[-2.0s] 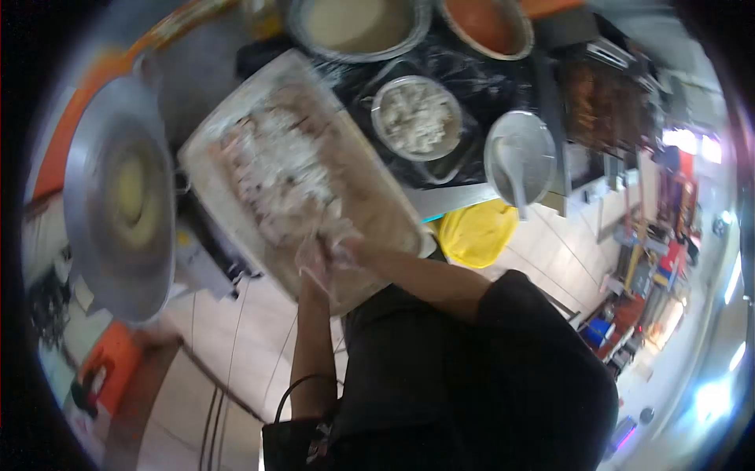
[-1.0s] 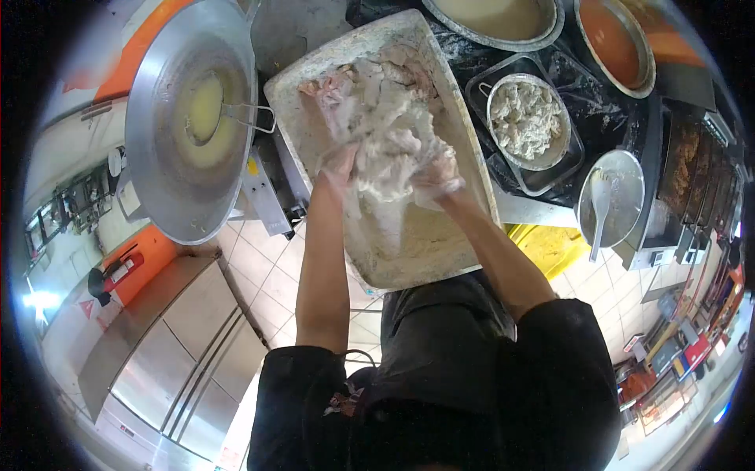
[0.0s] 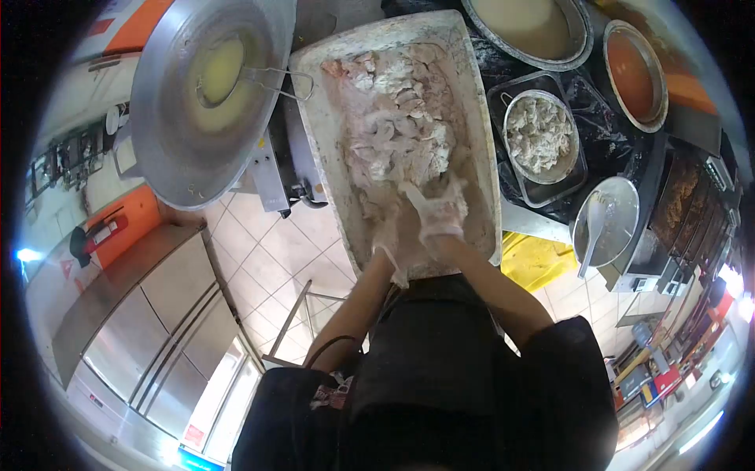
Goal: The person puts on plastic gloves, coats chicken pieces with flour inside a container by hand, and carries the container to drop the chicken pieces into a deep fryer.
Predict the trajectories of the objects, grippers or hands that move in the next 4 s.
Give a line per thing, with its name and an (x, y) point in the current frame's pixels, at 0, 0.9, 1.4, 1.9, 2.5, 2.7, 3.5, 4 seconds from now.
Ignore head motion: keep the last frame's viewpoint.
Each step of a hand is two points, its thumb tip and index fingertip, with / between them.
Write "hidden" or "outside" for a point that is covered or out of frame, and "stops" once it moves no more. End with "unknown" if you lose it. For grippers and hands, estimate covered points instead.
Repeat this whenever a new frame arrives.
left hand: (404, 211)/(393, 203) (372, 148)/(377, 140) (382, 190)/(383, 179) (380, 146)/(381, 137) (396, 86)/(361, 75) (399, 105)/(367, 95) (379, 102)/(365, 94) (392, 145)/(377, 130)
right hand: (420, 217)/(418, 191) (350, 98)/(344, 79) (412, 223)/(408, 193) (435, 137)/(435, 121) (406, 179)/(406, 167) (401, 161)/(401, 150) (396, 180)/(403, 178) (426, 173)/(425, 138)

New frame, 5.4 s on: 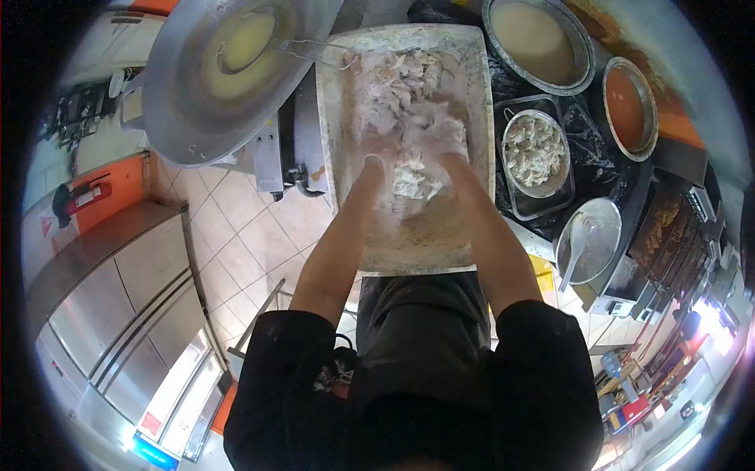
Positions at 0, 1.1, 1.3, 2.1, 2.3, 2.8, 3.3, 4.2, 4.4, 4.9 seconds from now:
pile of floured chicken pieces: (409, 127) (410, 138) (403, 141) (407, 135) (405, 133) (402, 129) stops
left hand: (397, 120)/(389, 119) (392, 182)/(361, 157) (389, 207)/(378, 201) (405, 96)/(373, 71) (394, 102)/(378, 95) (379, 127)/(385, 119) (390, 198)/(382, 195) (388, 196)/(384, 190) (390, 189)/(386, 182) (412, 171)/(386, 170)
right hand: (411, 122)/(433, 104) (422, 195)/(423, 181) (417, 202)/(417, 193) (392, 239)/(395, 222) (392, 194)/(400, 176) (408, 153)/(411, 127) (409, 120)/(416, 99) (403, 125)/(405, 100) (407, 154)/(406, 126) (401, 158)/(403, 130)

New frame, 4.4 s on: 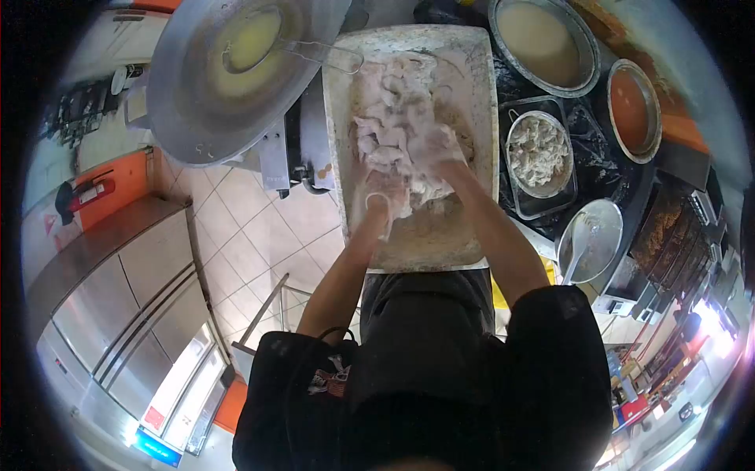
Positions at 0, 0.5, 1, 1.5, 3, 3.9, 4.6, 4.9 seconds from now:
pile of floured chicken pieces: (405, 132) (404, 133) (410, 137) (414, 135) (405, 148) (411, 136) (413, 151) (406, 141)
left hand: (395, 187)/(391, 180) (418, 170)/(392, 169) (405, 87)/(383, 66) (395, 137)/(379, 116) (413, 207)/(394, 194) (409, 99)/(388, 83) (410, 210)/(381, 186) (416, 195)/(390, 174)
right hand: (412, 153)/(412, 126) (406, 157)/(409, 130) (405, 107)/(427, 84) (415, 79)/(419, 64) (426, 227)/(428, 209) (421, 164)/(420, 142) (430, 201)/(439, 169) (420, 192)/(426, 165)

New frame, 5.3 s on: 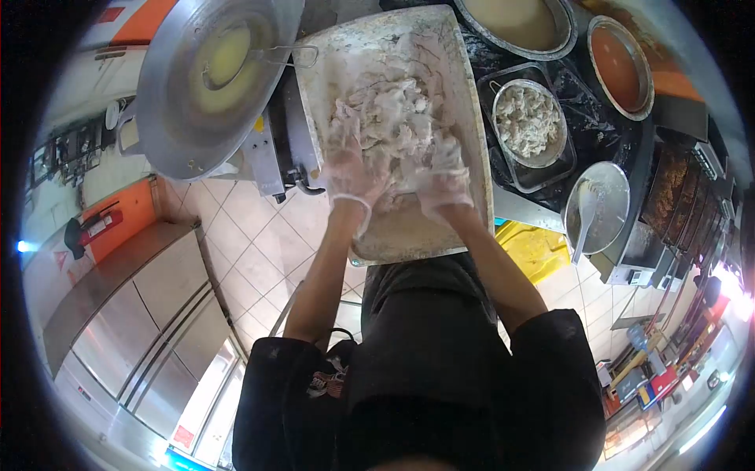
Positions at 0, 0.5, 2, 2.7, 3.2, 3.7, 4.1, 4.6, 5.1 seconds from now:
pile of floured chicken pieces: (392, 132) (397, 136) (390, 139) (394, 132) (397, 144) (402, 155) (396, 158) stops
left hand: (383, 145)/(357, 120) (400, 109)/(384, 105) (388, 190)/(388, 194) (397, 200)/(382, 184) (379, 165)/(374, 157) (384, 195)/(388, 180) (403, 217)/(415, 197) (409, 283)/(416, 275) (370, 225)/(365, 206)
right hand: (422, 183)/(421, 159) (408, 147)/(410, 129) (375, 120)/(378, 98) (417, 185)/(426, 147) (414, 196)/(417, 167) (429, 227)/(450, 211) (408, 268)/(420, 249) (420, 321)/(424, 309) (441, 285)/(468, 271)

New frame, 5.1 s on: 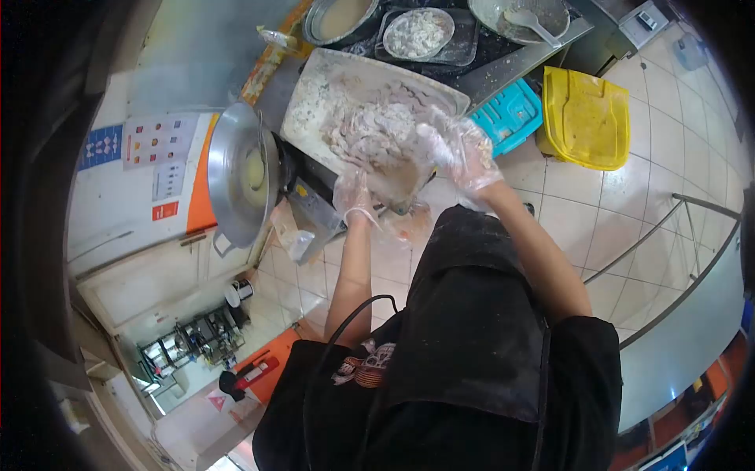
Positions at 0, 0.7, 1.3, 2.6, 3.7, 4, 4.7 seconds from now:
white rectangular plastic tub: (372, 127) (368, 150) (395, 152) (623, 154) (598, 135) (601, 140) (596, 128)
pile of floured chicken pieces: (373, 134) (366, 145) (427, 157) (652, 166) (635, 172) (639, 185) (628, 167)
left hand: (366, 168)/(360, 164) (342, 191)/(338, 194) (360, 213)/(353, 214) (587, 120)/(577, 111) (581, 188)/(568, 180) (588, 204)/(580, 197) (588, 202)/(581, 194)
right hand: (440, 154)/(439, 121) (454, 122)/(454, 116) (532, 154)/(530, 149) (686, 258)/(687, 274) (688, 212)/(693, 210) (696, 209)/(703, 196) (611, 154)/(596, 122)

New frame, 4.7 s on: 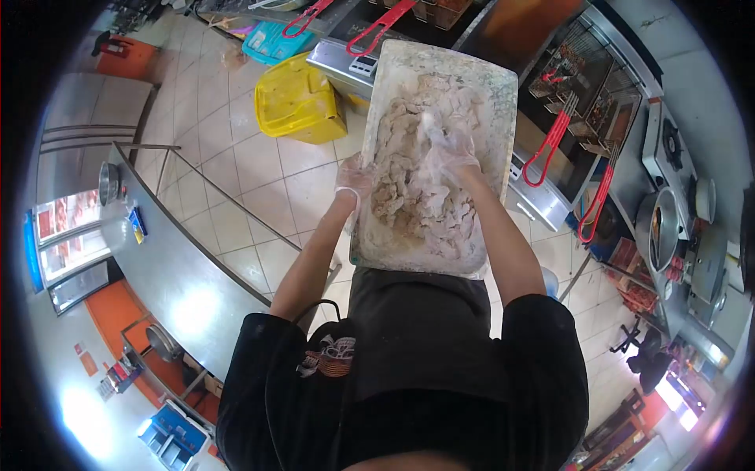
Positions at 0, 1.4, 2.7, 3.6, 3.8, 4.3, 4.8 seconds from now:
handful of floured chicken pieces: hidden hidden (452, 138) (513, 87) (598, 83) (606, 117) (599, 116)
left hand: (376, 164)/(375, 158) (375, 163)/(375, 158) (375, 163)/(374, 165) (376, 165)/(379, 157) (369, 167)/(369, 162) (360, 171)/(358, 165) (359, 170)/(347, 162)
right hand: (423, 151)/(432, 132) (434, 165)/(445, 130) (443, 140)/(458, 133) (526, 91)/(528, 74) (618, 85)/(615, 79) (619, 103)/(616, 99) (628, 101)/(633, 100)

